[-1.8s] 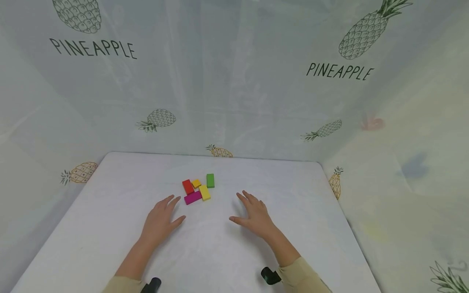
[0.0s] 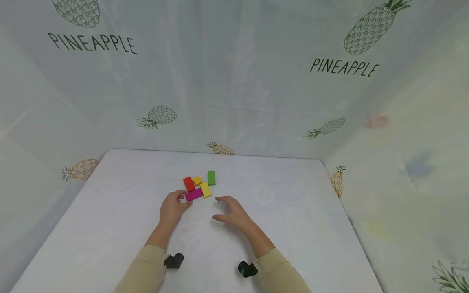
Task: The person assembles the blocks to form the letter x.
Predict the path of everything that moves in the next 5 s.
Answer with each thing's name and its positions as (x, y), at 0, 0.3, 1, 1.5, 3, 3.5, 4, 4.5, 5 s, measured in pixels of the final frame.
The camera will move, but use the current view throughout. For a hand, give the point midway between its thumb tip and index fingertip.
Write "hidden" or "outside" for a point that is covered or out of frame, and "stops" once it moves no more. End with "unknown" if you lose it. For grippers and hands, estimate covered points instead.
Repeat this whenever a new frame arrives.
magenta rectangular block: (194, 195) (195, 194) (194, 195) (194, 195) (202, 206) (202, 212) (201, 217) stops
left hand: (188, 200) (187, 201) (187, 202) (188, 202) (196, 214) (197, 220) (196, 226) stops
right hand: (213, 210) (213, 210) (214, 211) (215, 206) (217, 212) (215, 216) (213, 219) stops

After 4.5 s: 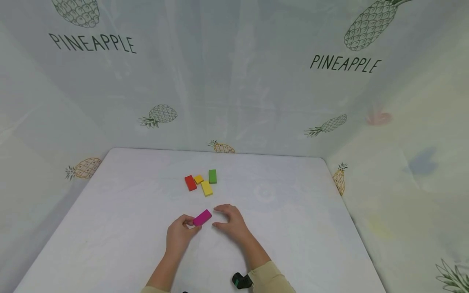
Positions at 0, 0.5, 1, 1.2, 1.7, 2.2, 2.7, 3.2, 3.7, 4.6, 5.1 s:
right hand: (213, 219) (212, 220) (213, 220) (213, 219) (213, 219) (213, 219) (214, 211) (209, 199) (202, 188) (197, 183) (196, 182)

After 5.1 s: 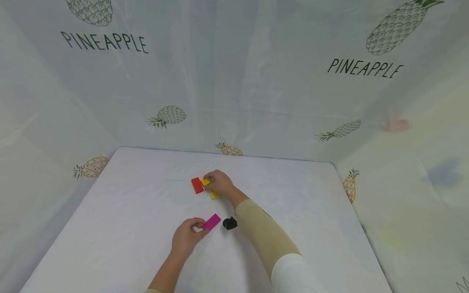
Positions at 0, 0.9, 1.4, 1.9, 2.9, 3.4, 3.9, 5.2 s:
small orange-yellow cube: (206, 182) (206, 182) (206, 181) (207, 181) (217, 189) (220, 196) (222, 202) (223, 212)
right hand: (204, 184) (204, 184) (204, 183) (205, 182) (214, 190) (218, 198) (220, 205) (221, 215)

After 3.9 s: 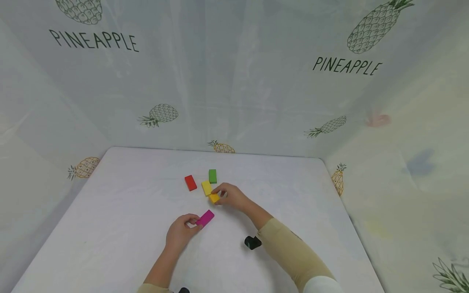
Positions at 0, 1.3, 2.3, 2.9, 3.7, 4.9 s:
small orange-yellow cube: (215, 198) (216, 208) stops
right hand: (212, 201) (214, 211) stops

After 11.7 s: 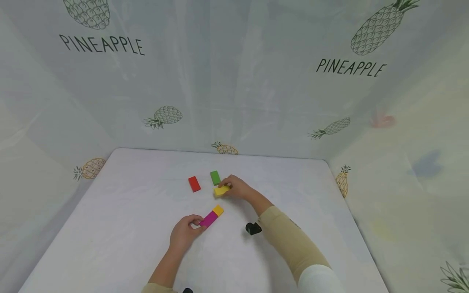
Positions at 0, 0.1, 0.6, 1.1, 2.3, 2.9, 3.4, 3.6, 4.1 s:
yellow rectangular block: (221, 191) (223, 191) (227, 191) (228, 196) (227, 200) stops
right hand: (220, 194) (221, 194) (226, 195) (229, 199) (227, 204) stops

